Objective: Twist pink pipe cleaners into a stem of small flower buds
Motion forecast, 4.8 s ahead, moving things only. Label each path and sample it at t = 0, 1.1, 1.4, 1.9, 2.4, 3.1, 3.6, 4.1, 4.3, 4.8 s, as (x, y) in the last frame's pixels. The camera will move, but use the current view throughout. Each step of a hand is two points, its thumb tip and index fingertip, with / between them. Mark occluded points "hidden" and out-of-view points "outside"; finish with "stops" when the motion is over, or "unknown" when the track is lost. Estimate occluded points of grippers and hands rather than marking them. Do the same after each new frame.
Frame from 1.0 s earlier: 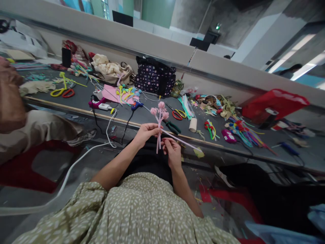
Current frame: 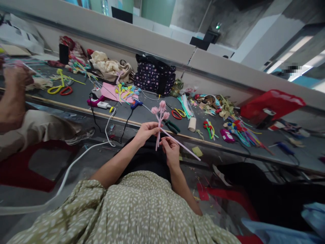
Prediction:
pink pipe cleaner flower sprig: (159, 125) (161, 128) (162, 128) (161, 127) (162, 128) (163, 126) (166, 127) (162, 128) (159, 127) (158, 126)
right hand: (164, 139)/(163, 140) (161, 142)/(161, 141) (161, 142)/(162, 142) (161, 142)/(159, 141) (161, 141)/(160, 140) (165, 132)/(164, 130) (165, 132)/(164, 132) (165, 134)/(164, 133) (175, 136)/(174, 134) (168, 143)/(166, 141)

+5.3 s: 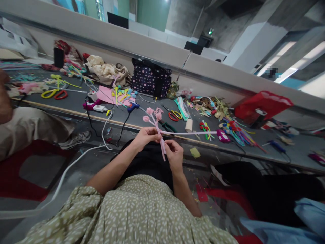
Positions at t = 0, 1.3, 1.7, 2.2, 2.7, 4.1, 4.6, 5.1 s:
left hand: (162, 137)/(162, 134) (163, 137)/(162, 138) (164, 137)/(162, 138) (165, 138)/(161, 140) (164, 139)/(160, 141) (164, 138)/(161, 141) (164, 138)/(161, 141) (165, 142)/(161, 144)

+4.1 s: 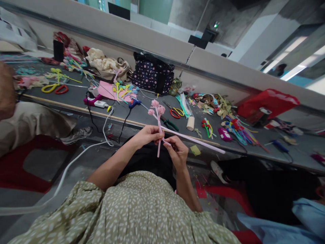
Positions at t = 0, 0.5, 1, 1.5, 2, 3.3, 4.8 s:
pink pipe cleaner flower sprig: (159, 126) (159, 126) (162, 127) (164, 128) (165, 130) (161, 126) (162, 125)
left hand: (166, 135)/(162, 138) (166, 135)/(162, 139) (167, 140)/(162, 142) (166, 143)/(163, 143) (166, 141)/(164, 142) (165, 134)/(161, 138) (166, 135)/(164, 138)

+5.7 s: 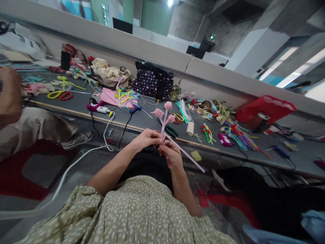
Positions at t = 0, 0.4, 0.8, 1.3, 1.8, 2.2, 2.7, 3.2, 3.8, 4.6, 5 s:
left hand: (164, 142)/(162, 144) (164, 139)/(161, 141) (164, 141)/(161, 143) (165, 144)/(162, 144) (169, 140)/(168, 138) (168, 138)/(167, 138) (169, 137)/(167, 138) (167, 134)/(165, 136) (165, 137)/(163, 138) (164, 138)/(165, 140) (163, 139)/(163, 141)
right hand: (160, 146)/(162, 147) (159, 145)/(161, 147) (162, 145)/(161, 147) (161, 148)/(161, 146) (164, 143)/(164, 142) (164, 143)/(163, 143) (164, 142)/(164, 141) (163, 141)/(163, 139) (168, 137)/(167, 136) (167, 136)/(167, 138) (166, 135)/(167, 139)

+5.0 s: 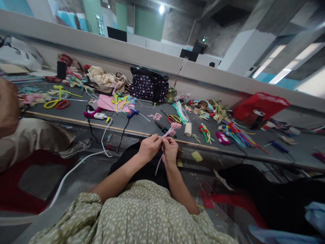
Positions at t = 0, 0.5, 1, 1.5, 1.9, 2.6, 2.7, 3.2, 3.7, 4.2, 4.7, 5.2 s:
pink pipe cleaner flower sprig: (166, 135) (165, 135) (165, 135) (164, 136) (166, 137) (169, 139) stops
left hand: (161, 141)/(161, 144) (161, 141)/(160, 144) (162, 140)/(161, 141) (160, 143)/(161, 141) (161, 147)/(161, 146) (163, 148)/(163, 148) (164, 147)/(163, 147) (163, 144)/(164, 145) (166, 143)/(166, 144) (163, 147)/(165, 148) (165, 151)/(164, 152) (167, 147)/(163, 148)
right hand: (164, 138)/(165, 141) (163, 137)/(163, 140) (164, 136)/(164, 140) (164, 138)/(164, 141) (164, 140)/(165, 143) (166, 144)/(168, 144) (167, 143)/(169, 143) (168, 141)/(169, 142) (170, 140)/(171, 141) (169, 142)/(171, 144) (167, 145)/(170, 145) (167, 142)/(169, 145)

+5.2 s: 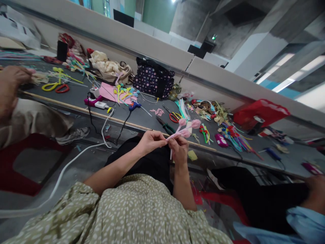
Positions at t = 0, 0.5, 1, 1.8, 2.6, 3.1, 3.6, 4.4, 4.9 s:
left hand: (169, 143)/(165, 144) (166, 140)/(164, 144) (164, 139)/(163, 143) (164, 144)/(166, 142) (165, 144)/(165, 147) (167, 141)/(163, 142) (165, 140)/(163, 144) (164, 141)/(165, 143) (165, 146)/(164, 147)

